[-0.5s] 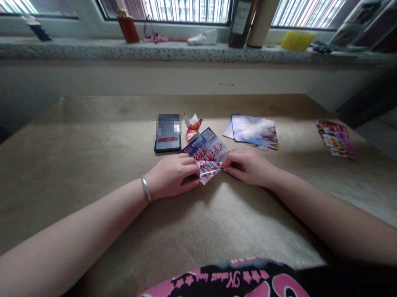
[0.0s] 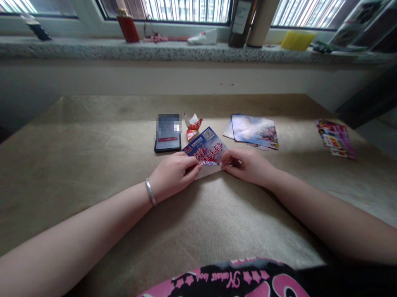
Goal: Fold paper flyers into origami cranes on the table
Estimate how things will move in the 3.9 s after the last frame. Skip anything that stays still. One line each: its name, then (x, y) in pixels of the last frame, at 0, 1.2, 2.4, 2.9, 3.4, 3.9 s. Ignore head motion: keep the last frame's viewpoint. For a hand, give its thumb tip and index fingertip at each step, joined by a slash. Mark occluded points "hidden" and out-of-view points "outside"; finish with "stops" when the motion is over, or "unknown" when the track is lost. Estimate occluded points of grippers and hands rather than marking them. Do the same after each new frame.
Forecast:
left hand: (200, 167)/(196, 173) (199, 169)/(197, 169) (201, 170)/(196, 169) (202, 173)/(204, 170) (206, 180)/(209, 167) (205, 180)/(209, 166)
right hand: (225, 168)/(223, 166) (221, 169)/(216, 167) (221, 168)/(216, 167) (220, 168)/(215, 167) (226, 165)/(225, 166) (226, 166)/(226, 167)

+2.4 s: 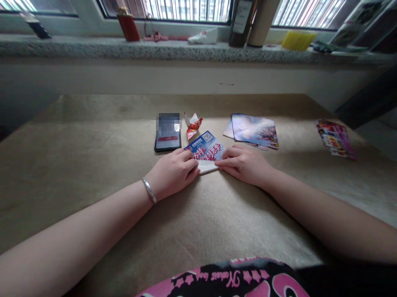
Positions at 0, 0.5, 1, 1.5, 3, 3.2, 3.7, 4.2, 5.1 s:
left hand: (200, 170)/(196, 168) (202, 172)/(204, 170) (205, 180)/(209, 166) (205, 180)/(209, 166) (204, 188)/(214, 170) (205, 188)/(214, 169) (203, 187)/(214, 171) stops
right hand: (220, 168)/(215, 167) (220, 168)/(215, 167) (226, 164)/(224, 166) (226, 165)/(226, 167) (224, 170)/(216, 171) (223, 170)/(216, 171) (226, 169)/(219, 172) (233, 166)/(228, 171) (245, 162)/(237, 167)

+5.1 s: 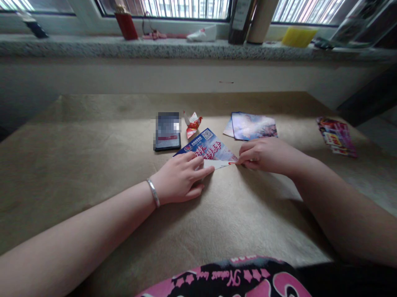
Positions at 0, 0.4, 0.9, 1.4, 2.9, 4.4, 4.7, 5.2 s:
left hand: (204, 185)/(213, 171) (203, 186)/(213, 171) (203, 186)/(212, 171) (203, 186)/(213, 170) (197, 179)/(205, 178) (185, 178)/(189, 186) (188, 178)/(203, 180) (186, 177)/(197, 184)
right hand: (247, 160)/(239, 166) (250, 160)/(243, 166) (252, 159)/(246, 165) (231, 165)/(224, 169) (229, 169)/(219, 172) (230, 171)/(220, 173) (224, 176)/(213, 176) (239, 163)/(232, 170)

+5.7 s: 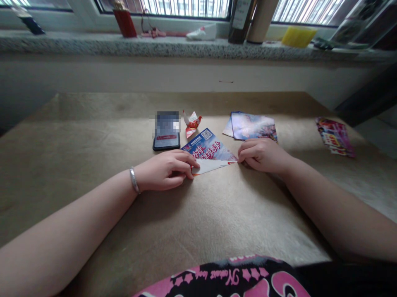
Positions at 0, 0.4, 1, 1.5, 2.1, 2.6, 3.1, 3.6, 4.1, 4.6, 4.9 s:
blue printed paper flyer: (207, 152) (207, 150) (212, 155) (216, 162) (216, 160) (213, 155) (212, 154) (211, 154) (213, 153) (219, 154) (221, 154)
left hand: (183, 175)/(191, 182) (194, 172)/(202, 169) (195, 176)/(209, 176) (198, 175)/(205, 181) (193, 166)/(198, 163) (197, 168)/(204, 159) (202, 183)/(207, 167) (200, 179)/(203, 165) (198, 170)/(204, 164) (200, 171)/(203, 169) (199, 171)/(205, 170)
right hand: (246, 156)/(240, 164) (241, 152)/(235, 158) (236, 152)/(223, 151) (235, 158)/(223, 155) (229, 161)/(222, 153) (225, 174)/(216, 161) (226, 174)/(218, 164) (232, 172)/(219, 163) (227, 167)/(224, 171) (226, 166)/(226, 168) (227, 164)/(227, 166)

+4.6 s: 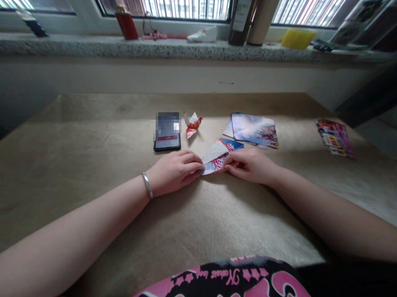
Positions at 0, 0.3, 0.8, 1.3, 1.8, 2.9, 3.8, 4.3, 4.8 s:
left hand: (201, 173)/(204, 170) (200, 173)/(206, 171) (198, 179)/(211, 169) (199, 180)/(212, 169) (199, 183)/(211, 169) (202, 183)/(214, 171) (199, 183)/(212, 171) (199, 181)/(210, 174) (198, 180)/(207, 176)
right hand: (227, 168)/(226, 170) (227, 166)/(227, 168) (230, 162)/(234, 166) (230, 161)/(233, 163) (231, 159)/(235, 161) (217, 166)/(222, 165) stops

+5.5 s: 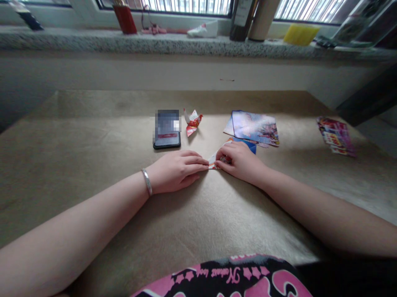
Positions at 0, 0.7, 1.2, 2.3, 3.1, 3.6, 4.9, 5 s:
left hand: (199, 174)/(212, 170) (199, 176)/(208, 171) (199, 176)/(205, 174) (196, 174)/(204, 174) (195, 175)/(207, 173) (195, 174)/(205, 174) (197, 172)/(207, 171) (198, 172)/(207, 171)
right hand: (216, 163)/(219, 163) (215, 168)/(213, 167) (215, 168)/(210, 169) (215, 168)/(208, 170) (215, 170)/(206, 171) (218, 168)/(210, 169) (220, 167)/(216, 168) (220, 168)/(217, 168)

